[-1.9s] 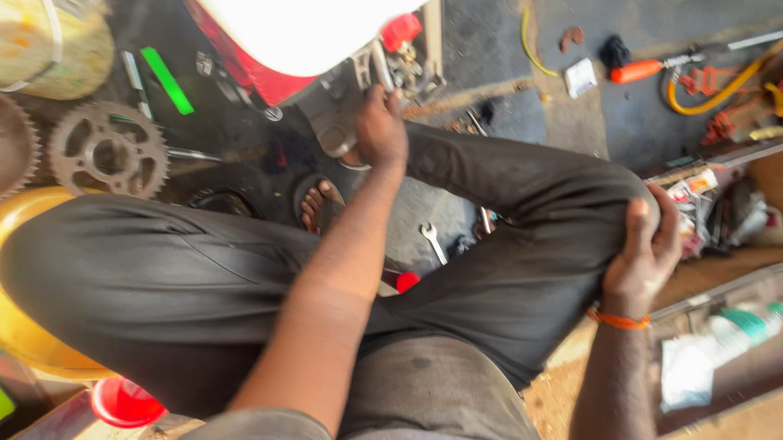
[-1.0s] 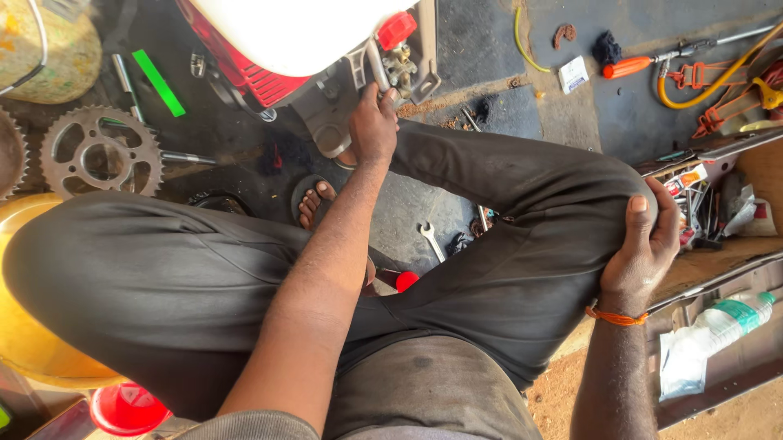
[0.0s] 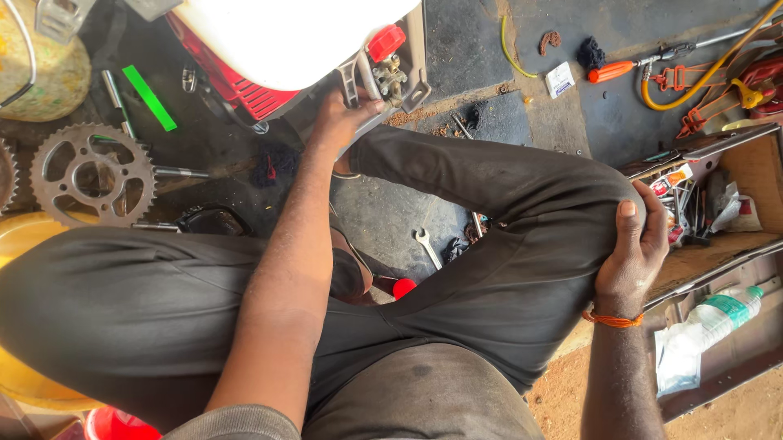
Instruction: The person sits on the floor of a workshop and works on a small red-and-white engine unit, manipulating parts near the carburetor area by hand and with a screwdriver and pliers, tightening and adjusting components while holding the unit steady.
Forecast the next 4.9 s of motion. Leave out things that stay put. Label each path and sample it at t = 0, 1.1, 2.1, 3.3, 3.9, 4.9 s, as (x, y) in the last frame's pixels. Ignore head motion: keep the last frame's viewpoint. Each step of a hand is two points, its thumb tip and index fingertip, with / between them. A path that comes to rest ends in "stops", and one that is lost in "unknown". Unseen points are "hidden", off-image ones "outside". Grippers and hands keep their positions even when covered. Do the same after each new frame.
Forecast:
red-and-white engine unit: (300, 59) (276, 30) (276, 30) (349, 63) (359, 64) (346, 64)
yellow-and-green screwdriver: (462, 127) (462, 127) hidden (432, 153) (432, 152) (424, 135)
left hand: (381, 106)/(373, 99) (264, 116)/(266, 106) (338, 143)/(329, 137) (407, 94)/(396, 95) stops
right hand: (630, 201)/(633, 185) (467, 253)/(472, 256) (497, 188)/(503, 175) (443, 169)/(443, 158) (447, 157)/(435, 162) (439, 155)/(450, 138)

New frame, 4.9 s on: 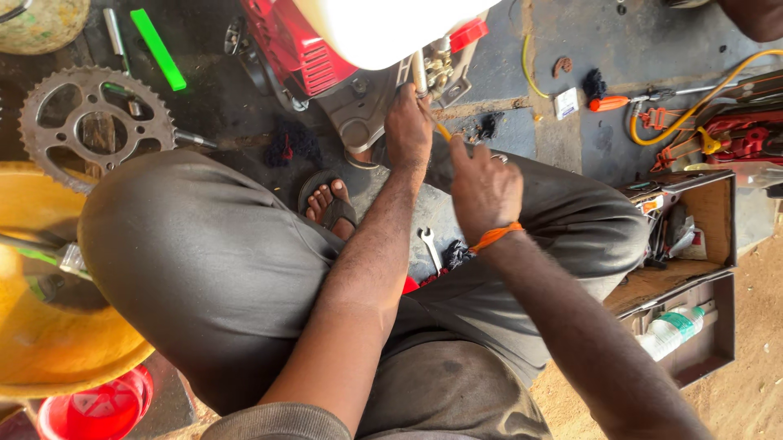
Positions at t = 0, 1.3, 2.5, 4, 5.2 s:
red-and-white engine unit: (361, 51) (334, 53) (345, 62) (357, 61) (354, 61)
yellow-and-green screwdriver: (447, 136) (479, 195) (464, 151) (459, 147) (454, 144)
right hand: (457, 158)/(468, 143) (479, 215)/(489, 197) (466, 172)/(476, 155) (468, 155)/(464, 159) (455, 166)/(466, 153)

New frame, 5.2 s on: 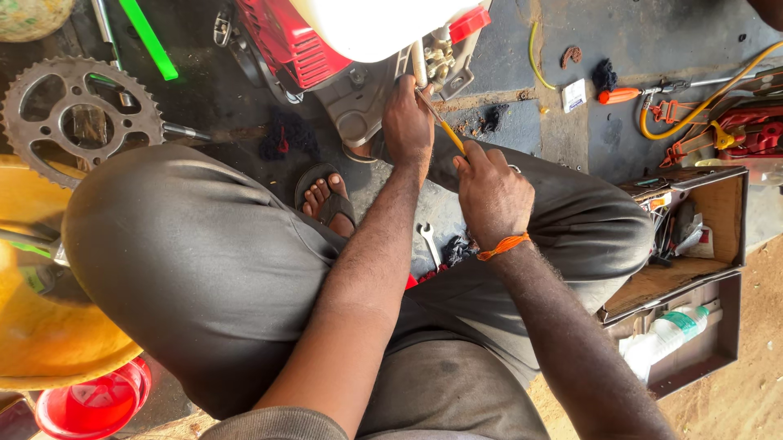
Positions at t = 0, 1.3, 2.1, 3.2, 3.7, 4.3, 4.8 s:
left hand: (429, 86)/(417, 87) (423, 92)/(415, 88) (424, 92)/(417, 87) (427, 92)/(420, 82) (407, 87)/(389, 59) (433, 56)/(421, 52) (432, 57)/(416, 49)
right hand: (455, 161)/(467, 148) (474, 145)/(478, 145) (470, 148)/(469, 154) (473, 145)/(466, 151) (454, 157)/(465, 151) (454, 157)/(463, 153) (451, 164)/(457, 163)

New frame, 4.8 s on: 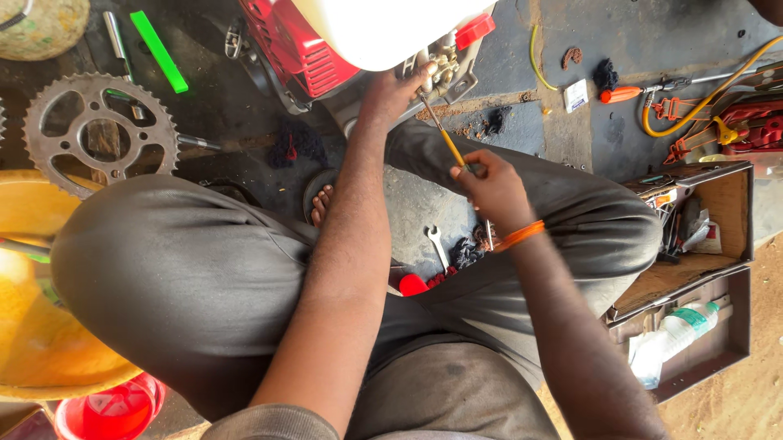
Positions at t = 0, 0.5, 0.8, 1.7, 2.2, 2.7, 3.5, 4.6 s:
red-and-white engine unit: (363, 51) (365, 53) (363, 54) (369, 58) (362, 54) (355, 43) (340, 25) (353, 31)
yellow-and-green screwdriver: (455, 152) (461, 152) (455, 142) (449, 147) (447, 142) (445, 149) (518, 266) hidden
left hand: (435, 63)/(419, 55) (437, 62)/(425, 59) (439, 59)/(421, 50) (441, 57)/(414, 52) (438, 57)/(417, 51) (436, 50)/(412, 40) (352, 62)/(333, 59) (395, 85)/(385, 79)
right hand: (456, 167)/(462, 165) (468, 154)/(456, 163) (454, 168)/(469, 161) (453, 158)/(457, 143) (444, 168)/(454, 154) (454, 149)/(438, 151) (516, 264)/(519, 254) (590, 266)/(586, 260)

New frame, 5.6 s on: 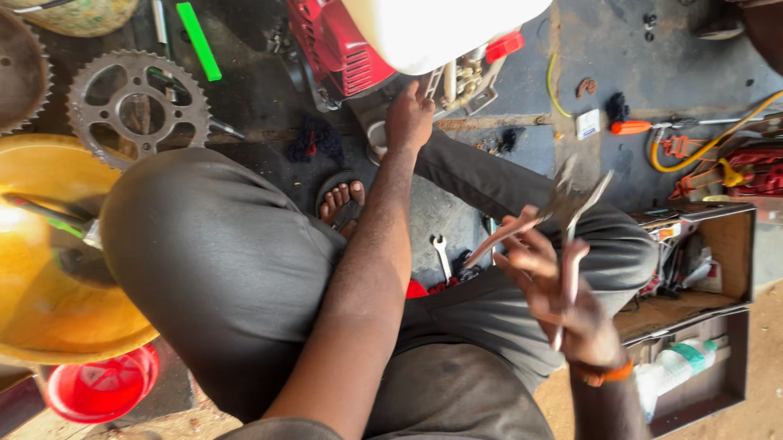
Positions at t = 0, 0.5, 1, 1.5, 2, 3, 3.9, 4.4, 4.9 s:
pink-handled pliers: (557, 226) (458, 155) (464, 152) (462, 148) (462, 148) (457, 154) (465, 144) (462, 146) (459, 153)
left hand: (432, 96)/(416, 77) (433, 97)/(419, 81) (436, 98)/(419, 81) (436, 100)/(418, 83) (445, 105)/(433, 90) (443, 106)/(433, 92) (449, 109)/(429, 89) (446, 111)/(428, 90) (445, 110)/(423, 86)
right hand: (531, 302)/(511, 250) (452, 177)/(444, 172) (459, 170)/(451, 177) (456, 174)/(461, 171) (456, 172)/(461, 174) (474, 158)/(456, 174) (456, 166)/(467, 173) (453, 167)/(464, 176) (453, 163)/(455, 183)

